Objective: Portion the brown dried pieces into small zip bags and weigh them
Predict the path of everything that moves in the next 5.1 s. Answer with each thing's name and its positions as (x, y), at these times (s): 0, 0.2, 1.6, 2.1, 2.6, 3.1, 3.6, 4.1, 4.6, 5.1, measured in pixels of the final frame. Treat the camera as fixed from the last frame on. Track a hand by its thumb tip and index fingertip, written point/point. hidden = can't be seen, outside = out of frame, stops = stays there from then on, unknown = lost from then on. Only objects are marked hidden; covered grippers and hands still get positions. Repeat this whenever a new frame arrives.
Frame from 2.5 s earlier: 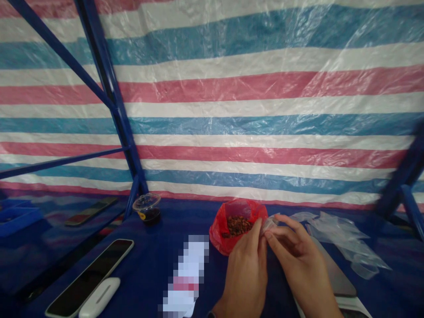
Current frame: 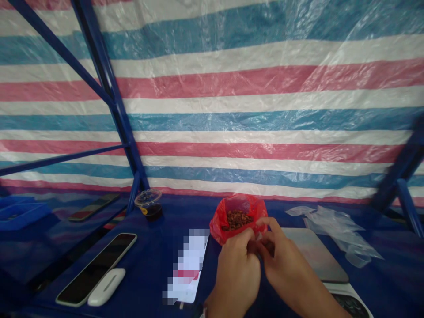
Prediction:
small clear zip bag: (257, 236) (257, 234) (242, 210) (242, 199) (241, 198) (237, 203) (237, 204) (238, 205) (236, 205) (239, 209)
left hand: (249, 253)/(258, 253) (250, 242)/(255, 249) (229, 216)/(236, 223) (222, 224)/(230, 218) (213, 228)/(223, 205) (210, 216)/(217, 207) (211, 214)/(215, 203) (226, 217)/(230, 213) (225, 215)/(230, 215) (221, 216)/(229, 218)
right hand: (253, 240)/(252, 229) (253, 234)/(255, 221) (247, 200)/(243, 205) (242, 190)/(253, 186) (239, 194)/(242, 188) (237, 196)/(240, 189) (238, 196)/(242, 189) (238, 195)/(244, 188) (237, 196)/(242, 190) (242, 194)/(245, 190)

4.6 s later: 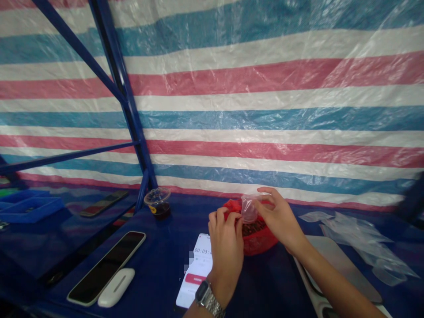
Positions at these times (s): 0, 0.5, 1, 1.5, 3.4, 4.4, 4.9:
small clear zip bag: (249, 208) (252, 213) (256, 215) (253, 208) hidden hidden hidden
red plastic bag of brown dried pieces: (251, 227) (254, 227) (256, 227) (255, 227) (258, 224) (252, 225) (253, 211)
left hand: (237, 218)/(243, 218) (232, 218)/(241, 221) (234, 220)/(242, 222) (236, 218)/(240, 217) (242, 222)/(245, 213) (223, 225)/(227, 216) (232, 212)/(232, 211)
right hand: (251, 199)/(256, 192) (257, 197)/(260, 192) (259, 198)/(257, 202) (262, 205)/(257, 200) (358, 209)/(355, 197) (270, 211)/(273, 218) (283, 210)/(277, 194)

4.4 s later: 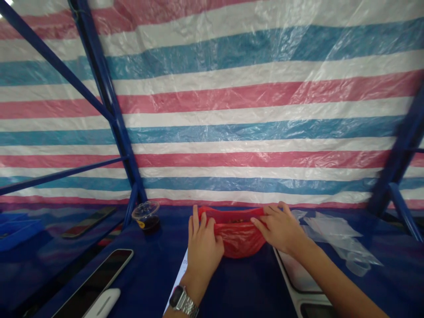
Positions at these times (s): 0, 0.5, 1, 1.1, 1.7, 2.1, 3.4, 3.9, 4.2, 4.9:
red plastic bag of brown dried pieces: (236, 231) (236, 217) (237, 220) (239, 231) (240, 229) (239, 226) (240, 236) (244, 237) (242, 235) (238, 238)
left hand: (211, 234)/(215, 225) (218, 220)/(218, 219) (217, 226)/(219, 216) (217, 231)/(220, 217) (219, 233)/(218, 205) (219, 234)/(217, 205) (218, 241)/(217, 216) (231, 232)/(240, 224) (219, 249)/(230, 228) (217, 248)/(222, 233)
right hand: (254, 217)/(258, 223) (265, 214)/(260, 200) (265, 224)/(257, 205) (265, 230)/(258, 210) (265, 227)/(258, 208) (265, 226)/(258, 210) (266, 227)/(260, 220) (252, 219)/(242, 207) (262, 243)/(250, 215) (258, 250)/(243, 222)

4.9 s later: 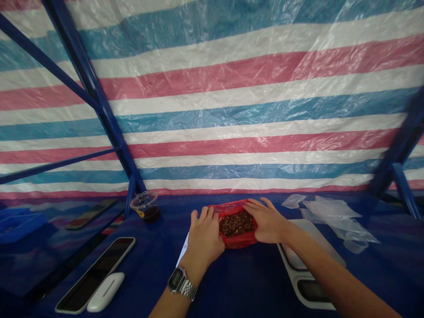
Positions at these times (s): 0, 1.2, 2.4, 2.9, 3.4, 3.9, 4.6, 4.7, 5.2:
small clear zip bag: hidden hidden (252, 246) (254, 252) (254, 255) (252, 254) (249, 255) (245, 250) (240, 238)
red plastic bag of brown dried pieces: (237, 223) (233, 219) (233, 219) (233, 219) (232, 220) (235, 219) (228, 220) (225, 220) (225, 214)
small clear plastic scoop cup: (355, 243) (355, 243) (355, 243) hidden hidden hidden hidden hidden (235, 219)
left hand: (215, 233)/(220, 219) (266, 250)/(281, 241) (261, 249)/(257, 248) (258, 255)/(255, 249) (254, 259)/(247, 244) (253, 259)/(246, 242) (253, 263)/(252, 242) (250, 257)/(248, 241) (247, 241)/(245, 233)
right hand: (256, 233)/(241, 208) (332, 192)/(322, 179) (351, 234)/(348, 225) unknown

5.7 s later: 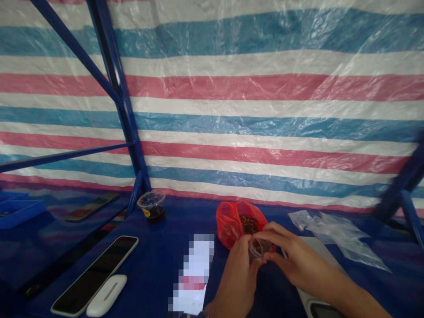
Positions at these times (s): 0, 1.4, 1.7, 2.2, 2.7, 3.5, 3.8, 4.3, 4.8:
small clear zip bag: (256, 250) hidden (229, 242) (229, 241) (235, 243) (245, 246) stops
small clear plastic scoop cup: (263, 246) (245, 233) (252, 230) (249, 231) (248, 228) (251, 235) (247, 236) (247, 233) (255, 231)
right hand: (265, 250)/(249, 242) (251, 239)/(238, 241) (257, 234)/(244, 232) (259, 230)/(247, 225) (249, 233)/(240, 232) (256, 244)/(245, 245) (255, 244)/(241, 245) (253, 233)/(246, 240) (263, 233)/(251, 235)

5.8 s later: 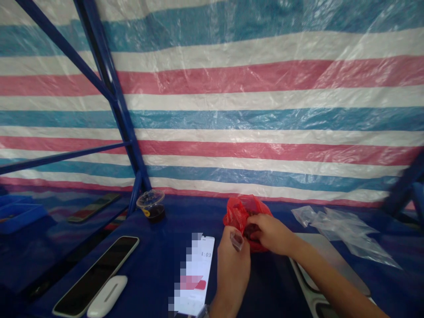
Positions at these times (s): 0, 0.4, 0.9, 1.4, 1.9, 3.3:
small clear plastic scoop cup: (252, 231) (252, 226) (244, 233) (244, 232) (256, 225) (252, 229)
left hand: (239, 240)/(241, 240) (243, 239)/(242, 241) (247, 238)/(246, 232) (248, 237)/(247, 233) (243, 241)/(243, 241) (239, 244)/(239, 238)
right hand: (255, 236)/(247, 236) (257, 229)/(247, 226) (249, 238)/(240, 244) (248, 235)/(237, 236) (254, 228)/(248, 228) (258, 231)/(247, 227)

